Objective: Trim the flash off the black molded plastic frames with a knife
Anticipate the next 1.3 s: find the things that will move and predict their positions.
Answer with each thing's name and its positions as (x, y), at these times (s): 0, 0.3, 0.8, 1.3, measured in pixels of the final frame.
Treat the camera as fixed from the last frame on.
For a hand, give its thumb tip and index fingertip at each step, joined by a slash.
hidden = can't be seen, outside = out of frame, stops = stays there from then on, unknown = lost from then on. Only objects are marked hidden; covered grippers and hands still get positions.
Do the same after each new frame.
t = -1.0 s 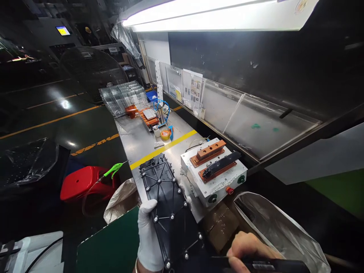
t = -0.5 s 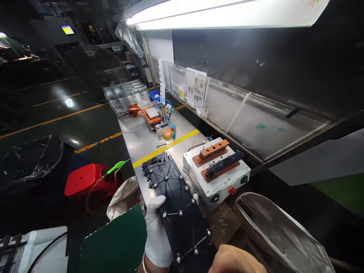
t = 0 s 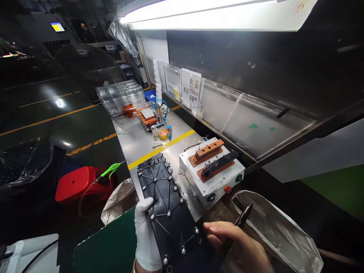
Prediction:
black molded plastic frame: (169, 214) (170, 215) (170, 203) (183, 217)
left hand: (151, 197)/(160, 186) (151, 197)/(158, 183) (167, 208)/(169, 191) (170, 223)/(190, 195)
right hand: (215, 241)/(211, 232) (206, 235)/(208, 236) unknown

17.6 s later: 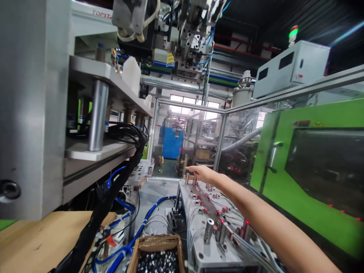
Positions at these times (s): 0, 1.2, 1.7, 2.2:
right hand: (192, 173)/(186, 168) (299, 256)/(294, 260) outside outside

